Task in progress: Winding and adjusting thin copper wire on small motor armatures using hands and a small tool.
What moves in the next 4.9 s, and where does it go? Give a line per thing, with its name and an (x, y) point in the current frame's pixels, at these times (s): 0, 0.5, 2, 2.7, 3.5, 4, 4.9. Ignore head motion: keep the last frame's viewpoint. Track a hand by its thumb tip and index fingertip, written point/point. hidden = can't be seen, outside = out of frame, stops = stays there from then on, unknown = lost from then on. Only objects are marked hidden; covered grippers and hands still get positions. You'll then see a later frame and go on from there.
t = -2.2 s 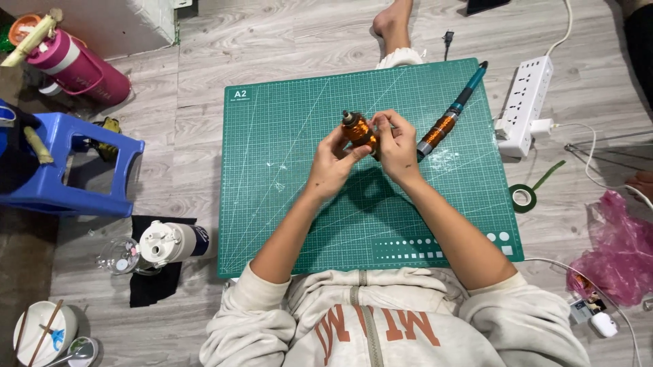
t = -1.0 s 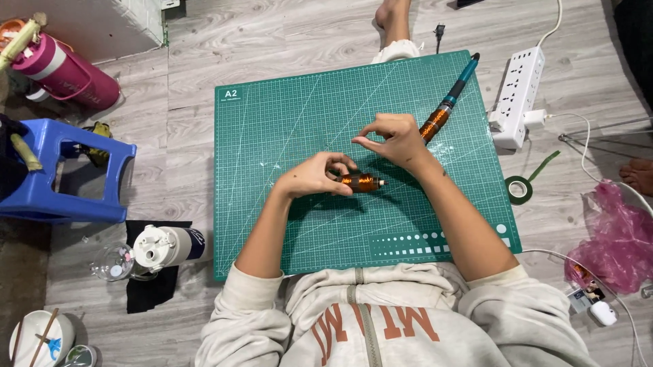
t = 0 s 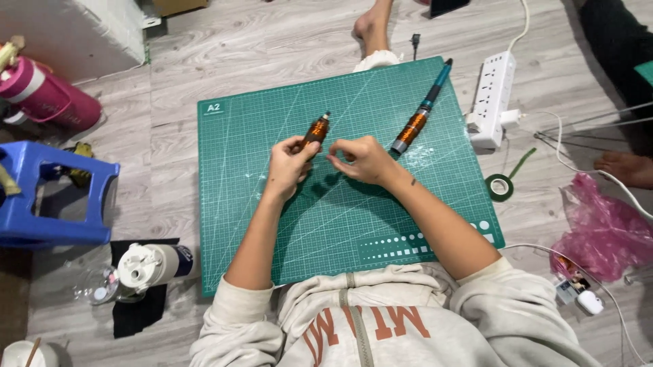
copper-wound motor armature: (316, 134) (331, 143) (320, 146) (329, 160) (344, 188) (320, 144) (327, 146)
left hand: (316, 142)/(314, 142) (332, 153)/(328, 149) (310, 151)/(308, 138) (326, 160)/(320, 149) (332, 187)/(330, 169) (309, 148)/(301, 135) (322, 149)/(327, 156)
right hand: (331, 155)/(332, 153) (342, 152)/(343, 149) (338, 156)/(335, 153) (339, 160)/(337, 159) (342, 153)/(342, 152) (340, 163)/(338, 160) (338, 168)/(335, 167)

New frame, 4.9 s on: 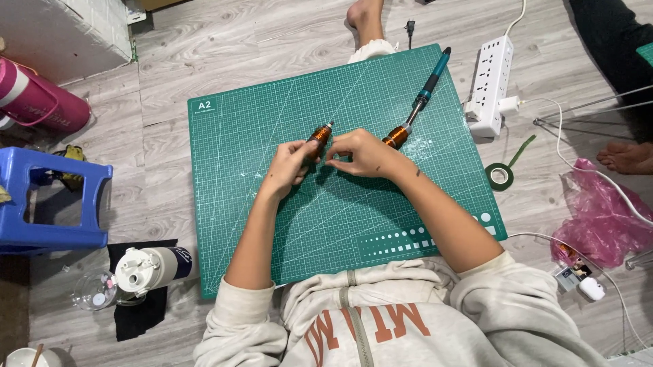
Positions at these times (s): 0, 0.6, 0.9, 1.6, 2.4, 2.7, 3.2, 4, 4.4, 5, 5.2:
copper-wound motor armature: (318, 140) (312, 136) (306, 130) (255, 114) (78, 151) (179, 130) (267, 121) (280, 140) (276, 135) (276, 123) (278, 120)
teal soldering iron with copper coil: (414, 111) (413, 114) (409, 120) (401, 120) (424, 109) (427, 110) stops
left hand: (314, 143)/(319, 150) (315, 145)/(314, 151) (310, 138)/(311, 149) (261, 115)/(268, 128) (87, 153)/(93, 158) (190, 136)/(193, 146) (269, 129)/(267, 121) (282, 150)/(278, 137) (277, 139)/(276, 133) (271, 126)/(276, 129) (272, 125)/(280, 128)
right hand: (331, 162)/(327, 161) (429, 110)/(419, 90) (415, 129)/(413, 113) (393, 130)/(388, 117) (415, 126)/(414, 101) (381, 127)/(379, 80) (292, 141)/(293, 138) (303, 137)/(303, 139) (304, 143)/(302, 134) (290, 140)/(286, 128) (288, 138)/(287, 128)

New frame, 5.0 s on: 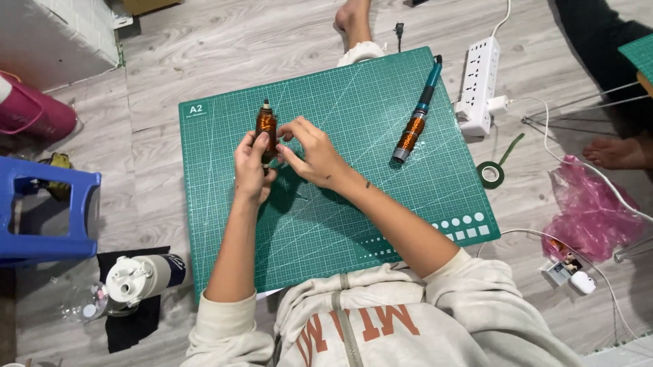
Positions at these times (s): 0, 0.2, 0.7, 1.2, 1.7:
copper-wound motor armature: (266, 129) (268, 126) (271, 130) (272, 136) (278, 140)
left hand: (262, 133)/(267, 136) (263, 132)/(271, 134) (262, 135)/(277, 137) (274, 142)/(271, 136) (269, 145)/(265, 136)
right hand: (281, 147)/(277, 135) (279, 145)/(278, 135) (286, 139)/(285, 140) (285, 147)/(281, 139) (284, 157)/(274, 151)

